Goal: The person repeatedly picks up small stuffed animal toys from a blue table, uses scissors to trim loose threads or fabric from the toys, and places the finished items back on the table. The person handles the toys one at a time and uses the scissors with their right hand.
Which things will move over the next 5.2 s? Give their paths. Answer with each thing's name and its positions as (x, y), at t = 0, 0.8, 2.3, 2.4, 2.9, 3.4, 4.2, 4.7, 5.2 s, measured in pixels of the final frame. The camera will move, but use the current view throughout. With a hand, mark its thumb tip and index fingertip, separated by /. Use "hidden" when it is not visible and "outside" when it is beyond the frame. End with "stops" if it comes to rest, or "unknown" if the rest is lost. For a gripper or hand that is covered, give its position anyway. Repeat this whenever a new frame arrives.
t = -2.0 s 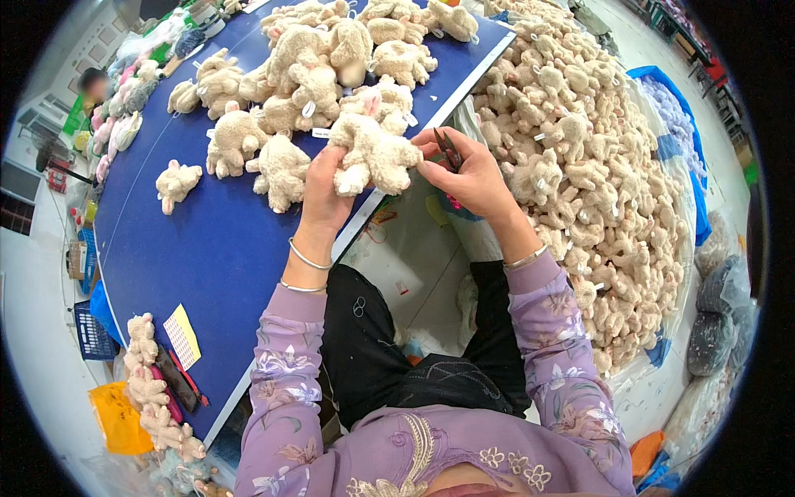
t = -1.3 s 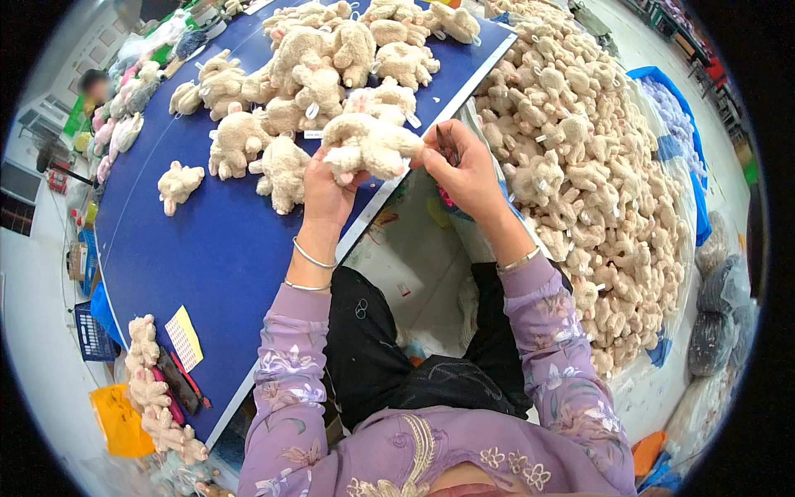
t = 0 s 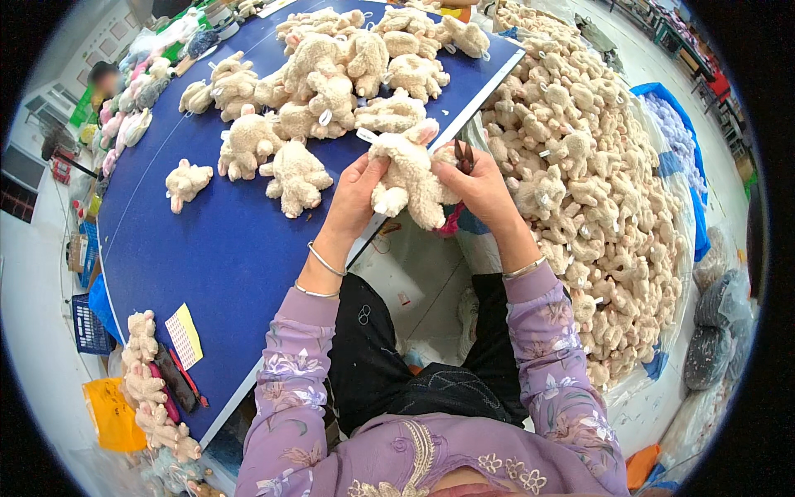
small dark thread scissors: (463, 158) (481, 127) (476, 133) (477, 132) (476, 133) (497, 151) (422, 163) (427, 156) (428, 160)
cream plush bunny: (393, 113) (412, 121) (413, 154) (416, 154) (415, 157) hidden hidden hidden hidden
cream plush bunny: (297, 176) (297, 176) (297, 176) (297, 176) (297, 176) (301, 170) (375, 184) (372, 183) (352, 163)
left hand: (382, 156)/(398, 149) (402, 146)/(398, 123) (366, 134)/(376, 127) (372, 134)/(383, 127) (358, 131)/(378, 135) (313, 190)/(288, 156) (358, 174)/(369, 165) (339, 169)/(344, 171) (315, 160)/(329, 157)
right hand: (434, 166)/(431, 161) (458, 132)/(456, 137) (454, 144)/(448, 151) (456, 142)/(450, 149) (458, 140)/(452, 155) (490, 116)/(478, 120) (400, 175)/(398, 170) (404, 165)/(401, 164) (407, 164)/(408, 160)

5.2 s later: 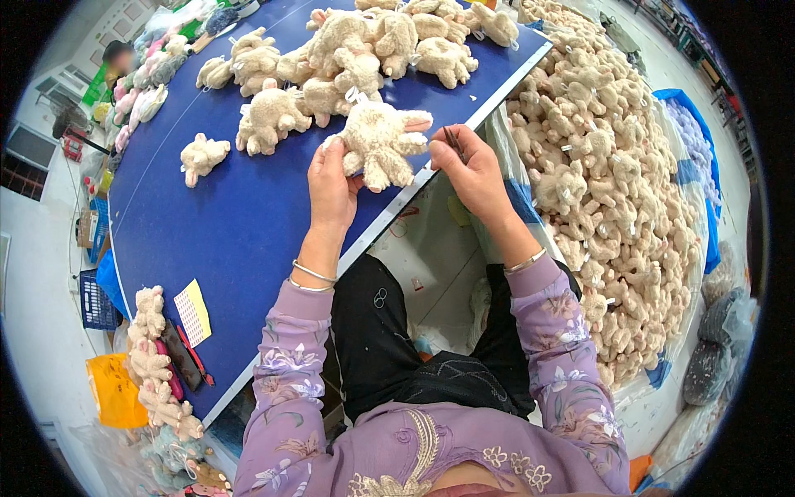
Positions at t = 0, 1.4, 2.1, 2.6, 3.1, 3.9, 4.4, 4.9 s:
small dark thread scissors: (455, 144) (468, 126) (472, 126) (452, 152) (455, 147) (460, 146) (464, 137) (476, 123)
cream plush bunny: (376, 142) (410, 117) hidden hidden hidden hidden hidden hidden
cream plush bunny: (271, 118) (271, 118) (290, 109) (376, 146) (380, 148) (391, 168) (399, 164) (407, 176)
left hand: (338, 138)/(352, 135) (354, 137)/(355, 133) (286, 120)/(271, 113) (357, 147)/(359, 136) (363, 153)/(360, 139) (386, 164)/(378, 140) (387, 167)/(373, 128) (403, 182)/(407, 162)
right hand: (433, 146)/(434, 143) (453, 129)/(444, 130) (455, 129)/(445, 138) (428, 155)/(425, 143) (432, 155)/(444, 154) (426, 165)/(435, 148) (434, 142)/(430, 153) (448, 136)/(444, 138)

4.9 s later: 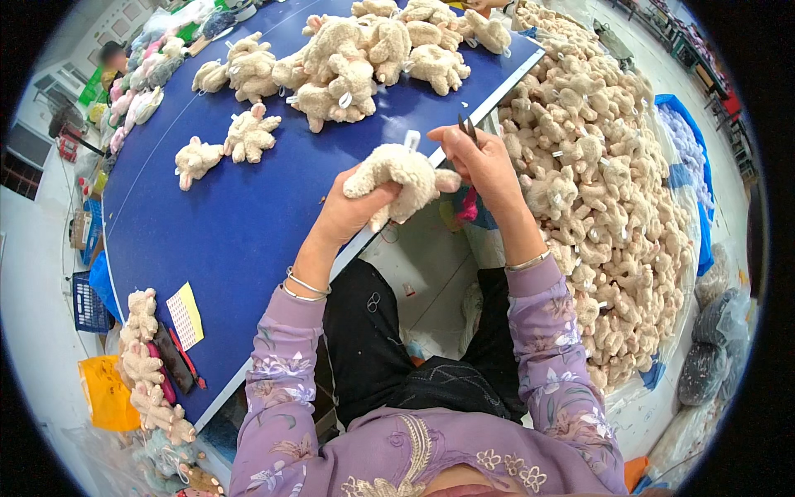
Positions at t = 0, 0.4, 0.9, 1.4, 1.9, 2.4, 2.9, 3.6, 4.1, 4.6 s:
small dark thread scissors: (468, 129) (473, 128) (444, 148) (463, 133) (453, 143) (443, 152) (492, 146) (458, 128) (435, 144) (417, 152)
cream plush bunny: (400, 180) (424, 196) (409, 182) (419, 166) (405, 163) (408, 181) hidden hidden hidden hidden
cream plush bunny: (250, 134) (250, 134) (250, 134) (250, 134) (250, 134) (250, 134) (249, 132) (389, 154) (380, 186) (358, 192)
left hand: (396, 187)/(401, 167) (404, 207)/(419, 186) (378, 160)/(392, 162) (376, 156)/(391, 163) (364, 154)/(374, 153) (393, 176)/(394, 172) (262, 143)/(238, 129) (374, 203)/(364, 199) (350, 174)/(361, 165) (321, 168)/(357, 159)
right hand: (441, 141)/(437, 144) (448, 136)/(450, 148) (417, 164)/(418, 163) (435, 137)/(437, 151) (430, 151)/(429, 163) (423, 161)/(426, 175) (489, 107)/(463, 114) (429, 132)/(427, 143) (411, 154)/(412, 169) (396, 162)/(398, 180)

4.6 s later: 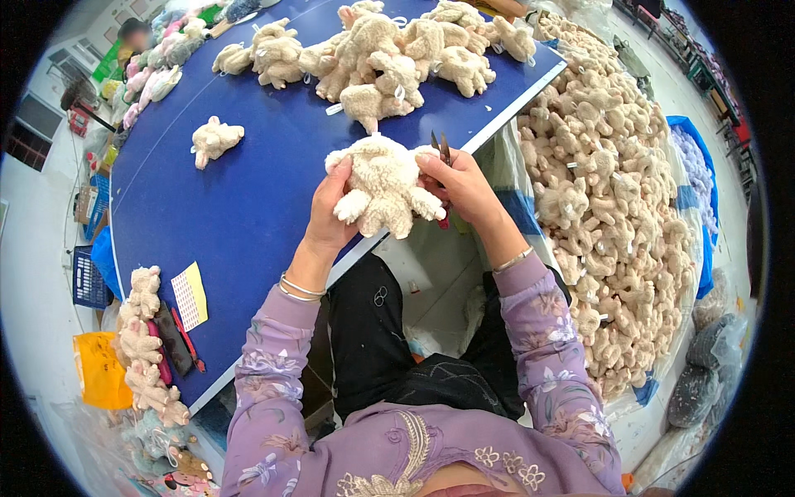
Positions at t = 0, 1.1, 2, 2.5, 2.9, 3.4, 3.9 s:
small dark thread scissors: (441, 149) (433, 159) (446, 169) (462, 161) (490, 223) (509, 278) (520, 313)
cream plush bunny: (215, 139) (345, 142) (392, 155) (403, 162) (409, 158) hidden hidden
left hand: (345, 156)/(381, 151) (347, 172)/(342, 169) (379, 170)/(381, 163) (372, 159)/(379, 155) (360, 159)/(365, 152) (343, 140)/(355, 145) (355, 152)/(361, 159)
right hand: (419, 157)/(420, 175) (409, 166)/(408, 161) (419, 175)/(419, 150) (439, 159)/(439, 143) (395, 177)/(403, 163) (569, 245)/(580, 242) (518, 318)/(517, 316)

